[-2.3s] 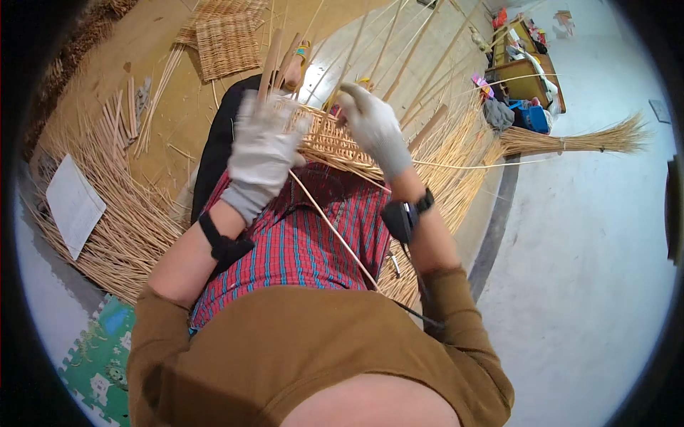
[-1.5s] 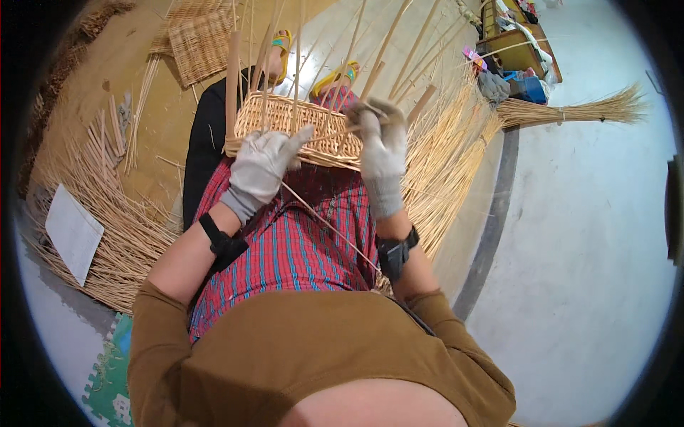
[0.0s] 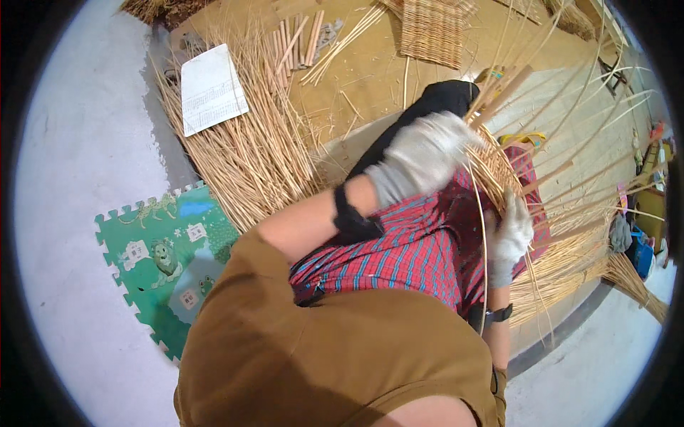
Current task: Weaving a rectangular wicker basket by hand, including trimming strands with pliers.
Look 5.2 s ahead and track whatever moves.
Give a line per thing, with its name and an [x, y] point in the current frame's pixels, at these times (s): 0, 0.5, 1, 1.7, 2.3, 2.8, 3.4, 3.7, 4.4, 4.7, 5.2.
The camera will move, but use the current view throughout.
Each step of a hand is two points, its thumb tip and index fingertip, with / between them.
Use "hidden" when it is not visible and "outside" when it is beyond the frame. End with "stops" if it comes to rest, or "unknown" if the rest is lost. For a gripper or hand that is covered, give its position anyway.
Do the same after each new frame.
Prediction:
rectangular wicker basket with upright stakes: [494, 171] [484, 166] [486, 167] [513, 189] [503, 186] [495, 181] [496, 178] [483, 156] [488, 168] [489, 167] [491, 173]
long thin wicker strand: hidden hidden [312, 162] [550, 300] [507, 297] [498, 293] [593, 158] [548, 60] [617, 188] [629, 259] [617, 361]
left hand: [465, 159]/[474, 145] [287, 159]/[287, 161] [322, 176]/[326, 174] [490, 223]/[501, 221] [467, 232]/[472, 221] [458, 224]/[466, 218] [495, 193]/[507, 188] [495, 189]/[495, 185] [519, 228]/[514, 220] [528, 244]/[523, 235] [538, 316]/[548, 306]
right hand: [496, 209]/[515, 185] [490, 210]/[508, 187] [490, 213]/[509, 191] [538, 272]/[534, 266] [491, 236]/[494, 240] [479, 211]/[481, 211] [556, 196]/[577, 184] [525, 184]/[556, 144] [548, 236]/[563, 226] [572, 247]/[573, 226] [599, 366]/[621, 344]

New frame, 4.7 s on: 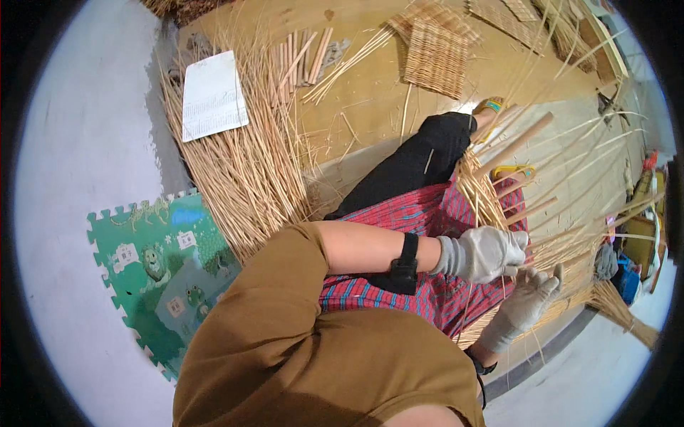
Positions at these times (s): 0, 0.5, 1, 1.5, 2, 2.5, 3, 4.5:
rectangular wicker basket with upright stakes: [483, 203] [484, 208] [483, 203] [486, 204] [486, 204] [486, 204] [486, 204] [499, 220]
long thin wicker strand: [609, 293] [597, 380] hidden hidden hidden hidden hidden hidden
left hand: [514, 276]/[511, 267] [522, 341]/[531, 332] [225, 144]/[229, 140] [232, 212]/[230, 216] [254, 193]/[246, 190] [248, 210]/[243, 217] [209, 168]/[206, 166] [465, 257]/[468, 250]
right hand: [556, 278]/[558, 258] [579, 385]/[600, 366] [512, 258]/[515, 238] [478, 245]/[478, 225] [473, 250]/[472, 234] [464, 259]/[464, 242] [479, 262]/[480, 242] [479, 256]/[482, 254]

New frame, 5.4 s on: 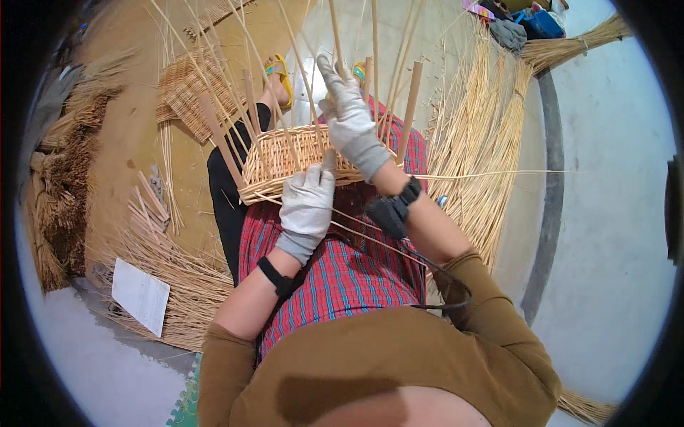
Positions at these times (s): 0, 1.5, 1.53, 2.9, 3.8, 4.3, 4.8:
long thin wicker strand: [336, 32] [478, 178] [478, 178] hidden hidden hidden hidden
left hand: [323, 186]/[327, 159] [351, 177]/[350, 153] [351, 180]/[351, 152] [364, 164]/[372, 148] [352, 157]/[362, 133] [374, 166]/[369, 140] [370, 164]/[365, 140]
right hand: [324, 108]/[308, 71] [406, 148]/[413, 126] [396, 138]/[404, 113] [416, 109]/[425, 94] [365, 82]/[384, 39] [402, 82]/[377, 84] [382, 75]/[367, 92]

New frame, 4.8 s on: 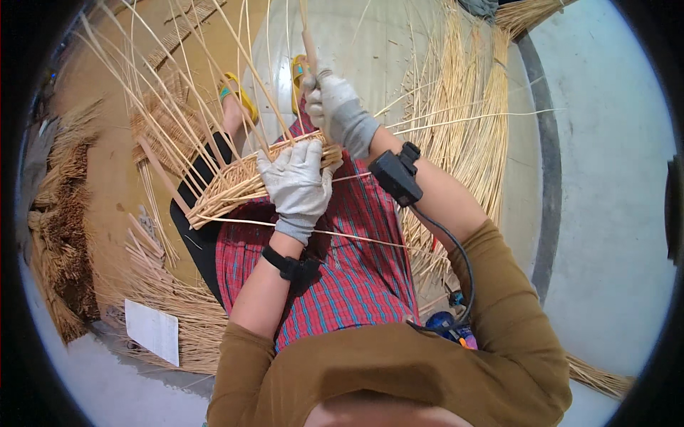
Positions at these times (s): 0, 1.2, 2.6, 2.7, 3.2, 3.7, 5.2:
rectangular wicker basket with upright stakes: [262, 179] [268, 170] [243, 181] [237, 184] [239, 152] [197, 162] [267, 166]
left hand: [329, 166]/[315, 142] [339, 134]/[335, 134] [329, 162]/[313, 146] [318, 168]/[303, 152] [321, 182]/[304, 138] [271, 192]/[255, 161] [213, 197]/[215, 185]
right hand: [323, 67]/[309, 89] [343, 163]/[348, 148] [336, 147]/[329, 120] [334, 167]/[327, 120] [341, 139]/[341, 124] [293, 125]/[282, 111] [279, 186]/[278, 177]

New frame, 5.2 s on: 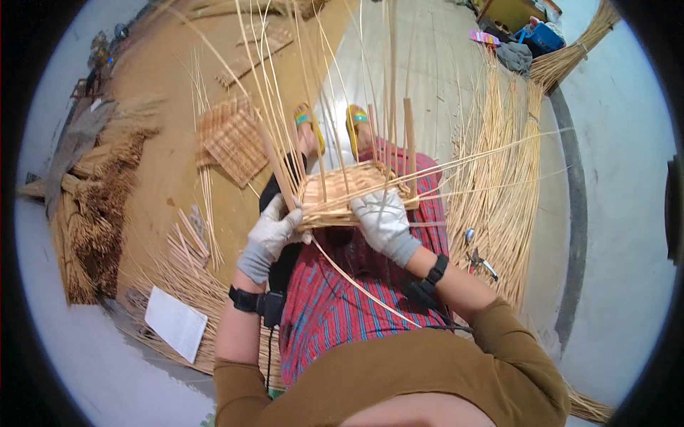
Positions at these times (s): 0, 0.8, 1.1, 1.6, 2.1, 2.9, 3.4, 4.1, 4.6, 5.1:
left hand: [302, 210]/[301, 201] [316, 208]/[314, 193] [315, 208]/[314, 197] [319, 212]/[318, 208] [323, 212]/[321, 212] [324, 203]/[320, 205] [326, 213]/[315, 208] [346, 222]/[347, 190] [341, 215]/[349, 194] [367, 211]/[365, 166]
right hand: [357, 212]/[358, 205] [336, 165]/[328, 131] [343, 193]/[326, 167] [332, 228]/[329, 191] [349, 206]/[349, 197] [324, 166]/[295, 127] [392, 226]/[397, 202] [372, 192]/[374, 183] [366, 174]/[375, 175] [401, 209]/[402, 200]

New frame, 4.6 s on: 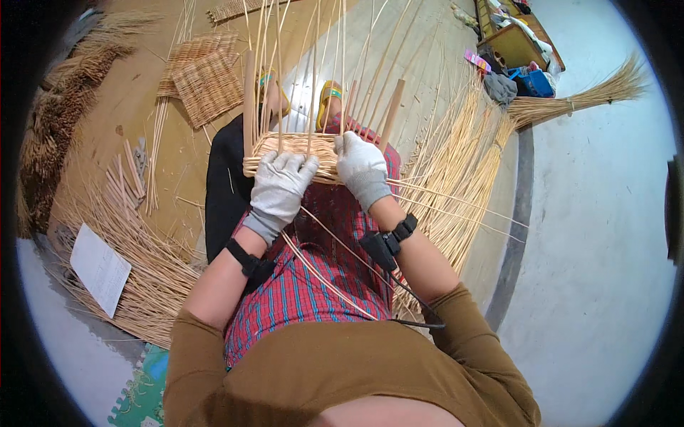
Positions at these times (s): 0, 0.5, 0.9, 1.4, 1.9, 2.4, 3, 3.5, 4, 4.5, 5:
rectangular wicker basket with upright stakes: [308, 157] [312, 155] [309, 155] [313, 153] [320, 151] [307, 148] [328, 183] [326, 166] [319, 163] stops
left hand: [302, 178]/[316, 158] [329, 180]/[343, 133] [329, 185]/[341, 147] [331, 183]/[336, 160] [328, 167]/[342, 146] [370, 166]/[354, 157] [332, 227]/[323, 214] [256, 175]/[253, 164] [259, 178]/[257, 165] [260, 178]/[257, 169] [274, 181]/[263, 171]
right hand: [338, 143]/[346, 146] [368, 186]/[369, 178] [375, 95]/[400, 62] [364, 182]/[368, 162] [367, 167]/[365, 167] [367, 161]/[367, 136] [374, 197]/[380, 179] [349, 216]/[356, 189] [302, 203]/[304, 191] [327, 187]/[309, 168] [303, 141]/[307, 105]

